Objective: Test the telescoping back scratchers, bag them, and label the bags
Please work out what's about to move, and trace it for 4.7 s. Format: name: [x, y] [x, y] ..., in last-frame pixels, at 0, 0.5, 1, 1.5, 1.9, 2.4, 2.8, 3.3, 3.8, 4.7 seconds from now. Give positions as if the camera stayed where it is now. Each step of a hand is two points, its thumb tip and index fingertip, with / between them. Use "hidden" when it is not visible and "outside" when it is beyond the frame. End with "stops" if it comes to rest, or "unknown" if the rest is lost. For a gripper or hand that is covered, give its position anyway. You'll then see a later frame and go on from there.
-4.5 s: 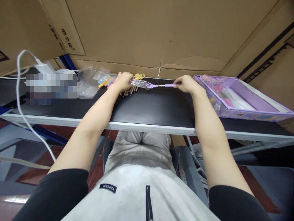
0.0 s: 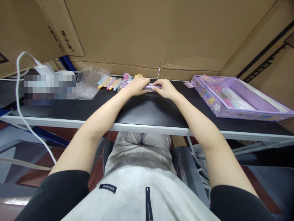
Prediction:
purple telescoping back scratcher: [145, 87] [146, 82] [147, 81] [147, 82] [148, 83] [147, 84] [147, 84] [147, 86] [146, 87] [154, 85]
long clear plastic bag: [135, 85] [136, 80] [137, 80] [139, 81] [142, 82] [144, 83] [144, 84] [146, 86] [147, 89] [153, 87]
left hand: [148, 90]/[147, 86] [134, 85]/[135, 74] [129, 81]/[132, 78] [130, 83]/[134, 79] [131, 82]/[134, 81] [133, 83]/[136, 83] [133, 83]/[136, 84] [136, 84]/[139, 85] [141, 86]/[144, 87] [147, 84]/[149, 81]
right hand: [147, 89]/[150, 88] [156, 85]/[155, 85] [157, 86]/[159, 85] [155, 86]/[162, 84] [154, 85]/[160, 84] [156, 86]/[159, 84] [156, 86]/[159, 85] [162, 82]/[163, 83] [152, 92]/[155, 93] [150, 90]/[150, 91]

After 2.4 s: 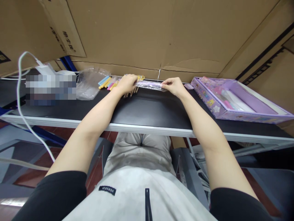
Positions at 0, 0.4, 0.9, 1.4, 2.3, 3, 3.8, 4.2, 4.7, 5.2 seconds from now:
purple telescoping back scratcher: [147, 85] [148, 86] [147, 87] [146, 88] [154, 86] [154, 87] [147, 90] [144, 91] stops
long clear plastic bag: [144, 84] [144, 85] [146, 87] [147, 90] [153, 88] [154, 88] [146, 92] [144, 92] stops
left hand: [133, 84]/[136, 84] [133, 84]/[136, 85] [136, 85]/[139, 86] [141, 87]/[145, 88] [148, 86]/[149, 83] [150, 92]/[151, 90] [143, 95]/[146, 91] [139, 96]/[143, 93] [140, 94]/[141, 94] [140, 94]/[141, 94]
right hand: [156, 87]/[160, 86] [156, 87]/[159, 86] [162, 84]/[164, 84] [152, 93]/[155, 95] [150, 91]/[150, 92] [150, 94]/[148, 92] [151, 94]/[148, 91] [154, 94]/[151, 89] [180, 84]/[176, 83] [188, 87]/[193, 84]

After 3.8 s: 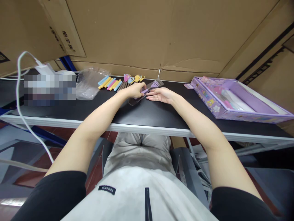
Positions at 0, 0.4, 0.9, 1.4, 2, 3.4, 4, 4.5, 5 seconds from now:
small pink label: [189, 87] [189, 87] [189, 87] [189, 87] [189, 87] [187, 85] [186, 85] [185, 84] [189, 74]
right hand: [151, 94]/[148, 90] [154, 94]/[151, 88] [180, 84]/[176, 83] [188, 87]/[193, 84] [183, 87]/[185, 87] [182, 86]/[185, 88] [184, 85]/[188, 90] [184, 86]/[189, 83] [188, 76]/[189, 76]

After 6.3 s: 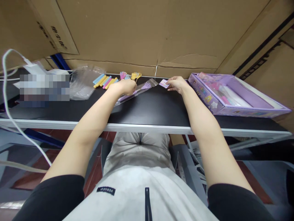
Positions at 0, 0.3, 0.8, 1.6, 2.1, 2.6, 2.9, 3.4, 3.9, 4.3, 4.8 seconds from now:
purple telescoping back scratcher: [136, 91] [136, 92] [131, 93] [129, 94] stops
long clear plastic bag: [136, 91] [136, 92] [132, 93] [130, 93] stops
small pink label: [164, 83] [163, 83] [162, 81] [158, 81] [157, 82] [161, 78] [163, 78] [162, 80] [161, 80] stops
left hand: [132, 93]/[135, 92] [141, 88]/[142, 86] [151, 89]/[150, 84] [153, 91]/[157, 84] [153, 91]/[156, 84] [159, 91]/[154, 80] [158, 91]/[154, 82] stops
right hand: [166, 85]/[167, 81] [164, 85]/[167, 82] [161, 85]/[164, 82] [157, 85]/[159, 85] [157, 84]/[158, 85] [159, 79]/[160, 79] [162, 79]/[161, 77] [163, 81]/[160, 77] [163, 83]/[160, 77] stops

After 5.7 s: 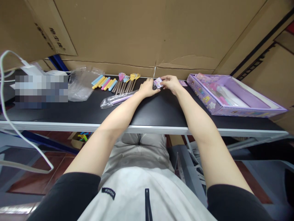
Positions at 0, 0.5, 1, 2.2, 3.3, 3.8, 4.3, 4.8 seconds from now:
purple telescoping back scratcher: [127, 95] [127, 95] [126, 95] [139, 92] [147, 92] [148, 94] [141, 81] [136, 79]
long clear plastic bag: [128, 95] [128, 94] [128, 95] [139, 92] [147, 95] [148, 95] [142, 81] [136, 79]
small pink label: [158, 83] [157, 83] [156, 85] [161, 85] [146, 80] [147, 79] [128, 65] [120, 68]
left hand: [158, 91]/[154, 83] [157, 91]/[155, 83] [157, 91]/[155, 84] [157, 90]/[153, 81] [147, 89]/[147, 84] [149, 89]/[147, 82] [140, 74]/[136, 72] [131, 73]/[128, 72]
right hand: [159, 85]/[159, 80] [159, 84]/[159, 81] [156, 87]/[159, 85] [164, 85]/[164, 81] [154, 92]/[151, 94] [151, 94]/[150, 95] [151, 88]/[149, 87] [146, 88]/[146, 85]

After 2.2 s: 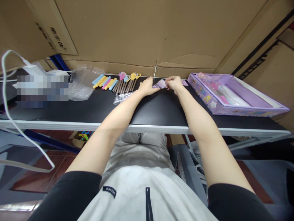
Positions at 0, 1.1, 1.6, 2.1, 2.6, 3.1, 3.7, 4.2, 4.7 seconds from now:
purple telescoping back scratcher: [140, 91] [148, 92] [149, 93] [142, 80] [137, 78] [137, 78] [138, 76] [138, 77] [142, 77]
long clear plastic bag: [140, 91] [147, 94] [148, 95] [142, 81] [137, 78] [137, 78] [138, 76] [138, 77] [142, 77]
small pink label: [161, 84] [147, 79] [147, 78] [129, 64] [120, 67] [122, 67] [122, 66] [121, 67] [123, 62]
left hand: [158, 90]/[154, 81] [148, 88]/[148, 84] [150, 88]/[147, 82] [140, 74]/[136, 71] [132, 73]/[129, 71] [132, 72]/[129, 71] [135, 71]/[132, 71] [136, 72]/[135, 73] [142, 74]/[140, 73]
right hand: [165, 85]/[165, 81] [155, 92]/[151, 93] [152, 94]/[151, 95] [152, 88]/[150, 87] [147, 87]/[147, 84] [146, 86]/[146, 84] [145, 84]/[148, 82] [149, 84]/[150, 82] [155, 84]/[152, 81]

